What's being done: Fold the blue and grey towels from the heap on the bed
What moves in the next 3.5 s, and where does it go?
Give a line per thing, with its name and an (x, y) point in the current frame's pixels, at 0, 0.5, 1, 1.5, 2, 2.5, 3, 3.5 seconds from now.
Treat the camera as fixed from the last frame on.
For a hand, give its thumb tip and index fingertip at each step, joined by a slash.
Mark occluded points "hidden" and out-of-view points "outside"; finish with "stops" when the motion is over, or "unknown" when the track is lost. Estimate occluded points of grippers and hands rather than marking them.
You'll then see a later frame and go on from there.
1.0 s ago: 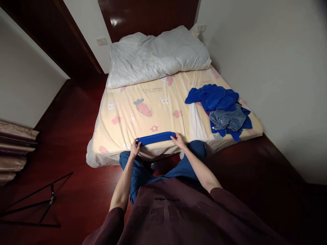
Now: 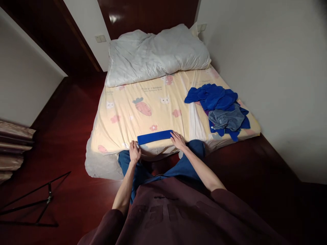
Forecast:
blue towel: (155, 137) (154, 137) (153, 136) (131, 127) (105, 132) (101, 133) (103, 132) (105, 127)
left hand: (140, 148)/(137, 142) (143, 140)/(142, 144) (138, 135)/(136, 141) (112, 122)/(113, 122) (83, 127)/(84, 124) (78, 129)/(79, 125) (78, 130)/(71, 124) (129, 165)/(130, 163)
right hand: (172, 138)/(170, 133) (169, 136)/(163, 132) (167, 139)/(166, 135) (143, 139)/(142, 135) (113, 144)/(113, 139) (107, 144)/(107, 140) (109, 146)/(110, 138) (155, 156)/(154, 153)

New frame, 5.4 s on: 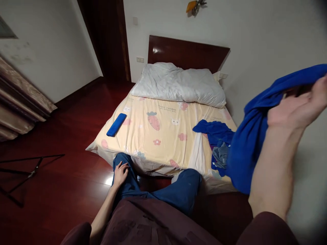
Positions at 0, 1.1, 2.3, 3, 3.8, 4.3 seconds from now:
blue towel: (253, 129) (192, 107) (157, 186) (169, 173) (144, 181) (148, 179)
left hand: (128, 168)/(130, 168) (176, 153)/(174, 141) (163, 172)/(165, 172) (134, 170)/(139, 167) (95, 169)/(101, 163) (100, 157)/(103, 156)
right hand: (309, 82)/(319, 72) (190, 119)/(215, 81) (158, 171)/(155, 168) (202, 177)/(200, 177) (186, 214)/(186, 216) (201, 198)/(201, 199)

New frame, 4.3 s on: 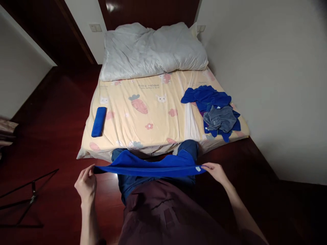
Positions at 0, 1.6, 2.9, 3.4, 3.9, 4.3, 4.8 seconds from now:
blue towel: (151, 167) (145, 103) (149, 128) (149, 130) (150, 127) stops
left hand: (91, 167)/(94, 164) (82, 89)/(86, 89) (111, 130)/(112, 131) (115, 118)/(117, 116) (112, 113)/(113, 114) (118, 114)/(116, 111) (138, 118)/(136, 113)
right hand: (202, 165)/(202, 165) (206, 82)/(206, 83) (186, 122)/(186, 121) (180, 112)/(181, 111) (182, 107)/(182, 108) (176, 109)/(176, 108) (153, 116)/(154, 111)

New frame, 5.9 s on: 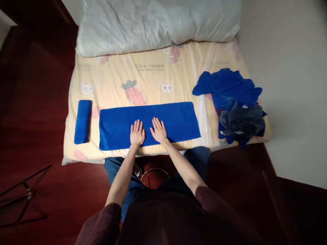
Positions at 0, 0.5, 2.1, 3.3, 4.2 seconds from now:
left hand: (143, 129)/(142, 121) (107, 140)/(98, 134) (122, 168)/(117, 160) (151, 103)/(151, 102) (149, 97)/(152, 95)
right hand: (151, 127)/(153, 118) (195, 128)/(199, 121) (149, 154)/(151, 143) (152, 143)/(153, 148) (157, 146)/(157, 147)

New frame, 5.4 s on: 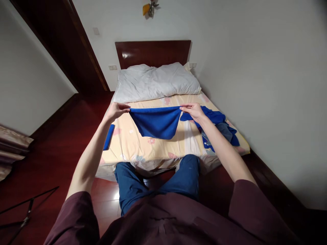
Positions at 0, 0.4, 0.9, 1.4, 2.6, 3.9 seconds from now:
blue towel: (156, 122) (156, 129) (153, 108) (153, 134) (155, 142) (156, 142)
left hand: (132, 110)/(130, 107) (133, 114)/(131, 113) (134, 97)/(133, 97) (139, 147)/(139, 144) (142, 127)/(141, 130) (143, 127)/(142, 126)
right hand: (178, 109)/(180, 106) (179, 111)/(181, 109) (172, 99)/(174, 98) (167, 143)/(169, 144) (164, 128)/(166, 131) (166, 126)/(166, 127)

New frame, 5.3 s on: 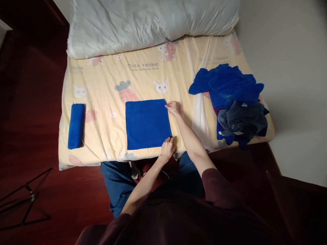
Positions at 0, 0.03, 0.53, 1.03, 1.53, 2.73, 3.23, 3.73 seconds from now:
blue towel: (148, 124) (148, 124) (148, 124) (148, 124) (148, 124) (148, 130) (149, 134) (148, 134)
left hand: (173, 144)/(175, 141) (174, 145)/(175, 142) (143, 112)/(140, 105) (145, 120)/(142, 111) (147, 143)/(144, 132) (128, 152)/(127, 154) (131, 159)/(132, 154) (128, 158)/(134, 152)
right hand: (165, 105)/(165, 105) (165, 106)/(165, 105) (148, 112)/(148, 104) (152, 118)/(153, 109) (154, 138)/(155, 128) unknown

